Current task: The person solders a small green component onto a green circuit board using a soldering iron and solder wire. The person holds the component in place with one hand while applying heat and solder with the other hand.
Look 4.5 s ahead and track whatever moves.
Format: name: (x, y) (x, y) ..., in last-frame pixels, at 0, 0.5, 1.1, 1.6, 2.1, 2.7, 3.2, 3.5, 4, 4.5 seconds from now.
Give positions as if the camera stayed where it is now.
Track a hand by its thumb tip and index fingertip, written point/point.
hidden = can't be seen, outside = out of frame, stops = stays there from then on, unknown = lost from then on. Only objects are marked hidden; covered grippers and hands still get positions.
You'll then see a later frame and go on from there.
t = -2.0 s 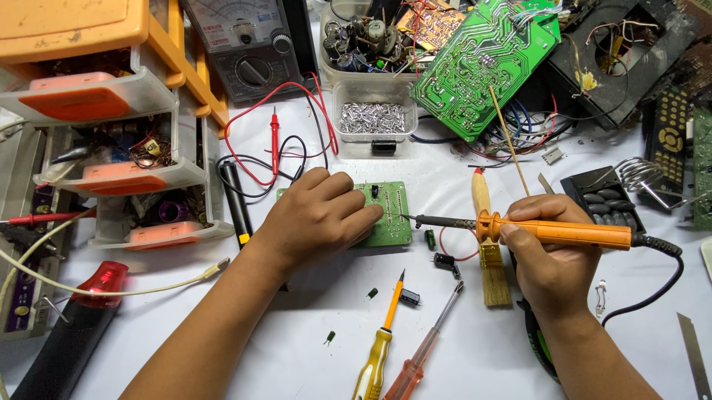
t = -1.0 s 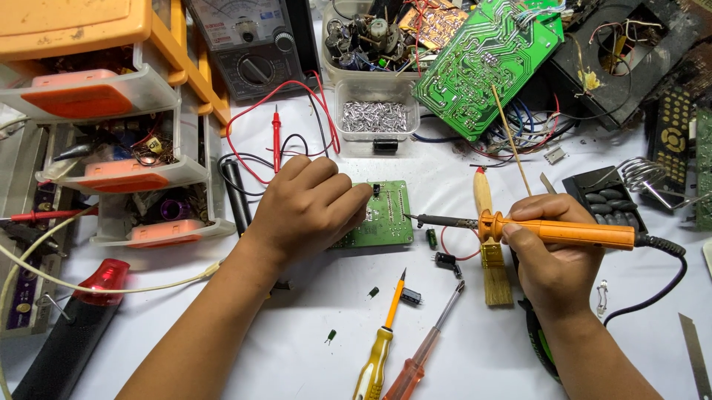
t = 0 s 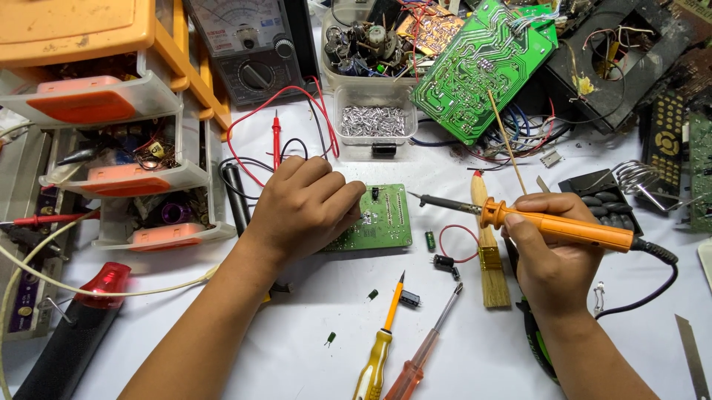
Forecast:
orange soldering iron: (527, 221) (518, 222) (514, 222) (514, 223) (514, 223) (521, 224) (516, 222) stops
thin solder wire: (379, 191) (379, 189) (389, 198) (391, 199) (383, 184) (380, 183) (381, 186) (382, 187) (388, 193) (390, 193)
left hand: (354, 188)/(349, 194) (352, 190)/(347, 197) (357, 182)/(354, 206) (361, 182)/(359, 204) (356, 178)/(354, 193) (355, 176)/(348, 193) (353, 178)/(345, 196) (354, 180)/(347, 197) (360, 181)/(354, 202) (359, 182)/(355, 204)
right hand: (513, 215)/(523, 211) (506, 216)/(513, 212) (500, 217)/(509, 213) (499, 220)/(510, 213) (499, 218)/(509, 215) (509, 219)/(518, 216) (502, 215)/(511, 212) stops

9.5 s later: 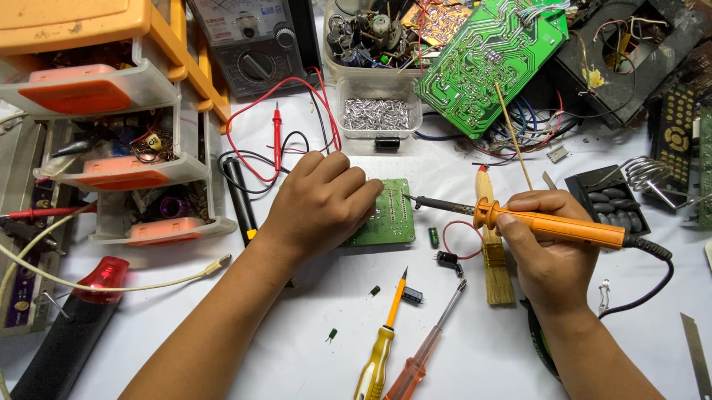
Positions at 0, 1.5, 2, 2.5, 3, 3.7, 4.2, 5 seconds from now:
orange soldering iron: (521, 220) (501, 220) stops
right hand: (505, 215)/(516, 212) (485, 218)/(500, 210) stops

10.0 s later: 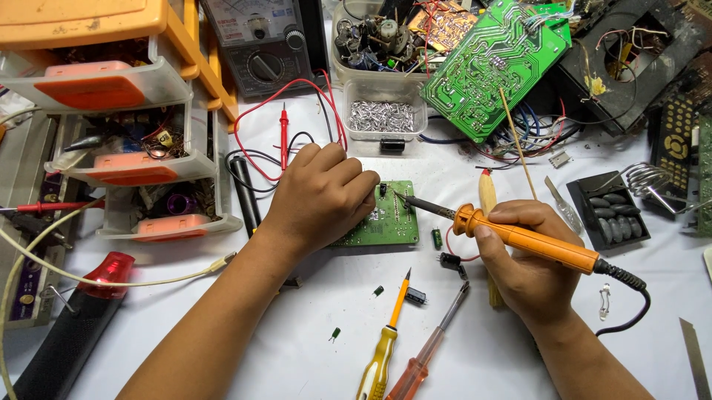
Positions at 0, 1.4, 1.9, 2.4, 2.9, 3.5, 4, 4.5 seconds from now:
orange soldering iron: (498, 232) (533, 258) (511, 265) stops
thin solder wire: (387, 188) (391, 218) stops
left hand: (361, 177)/(354, 192) (369, 203)/(357, 221) (363, 201)/(350, 231) stops
right hand: (483, 227)/(494, 220) (519, 252)/(536, 243) (495, 260)/(506, 251) (496, 259)/(508, 251) (492, 258)/(504, 250) stops

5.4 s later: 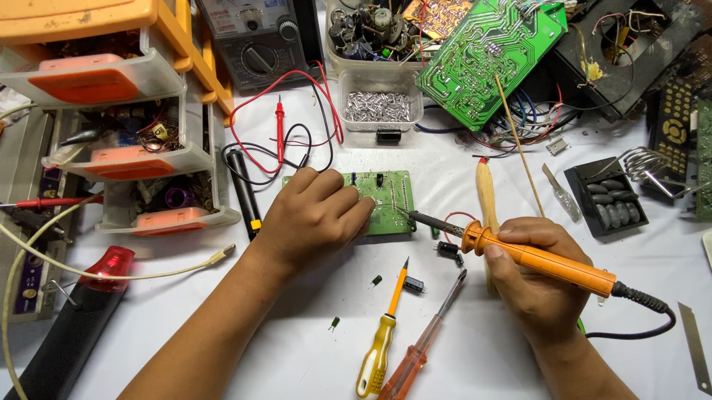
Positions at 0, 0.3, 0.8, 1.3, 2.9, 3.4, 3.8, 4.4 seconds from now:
orange soldering iron: (508, 251) (508, 251) (509, 250) (506, 244) hidden outside outside outside
thin solder wire: (385, 204) (387, 208) (387, 205) (384, 200) (331, 294) (345, 305) stops
left hand: (361, 189)/(346, 218) (358, 189)/(347, 219) (359, 188)/(347, 219) (351, 184)/(345, 218) (312, 296)/(305, 293) (324, 307)/(318, 305) (325, 308)/(321, 307) (315, 301)/(307, 308)

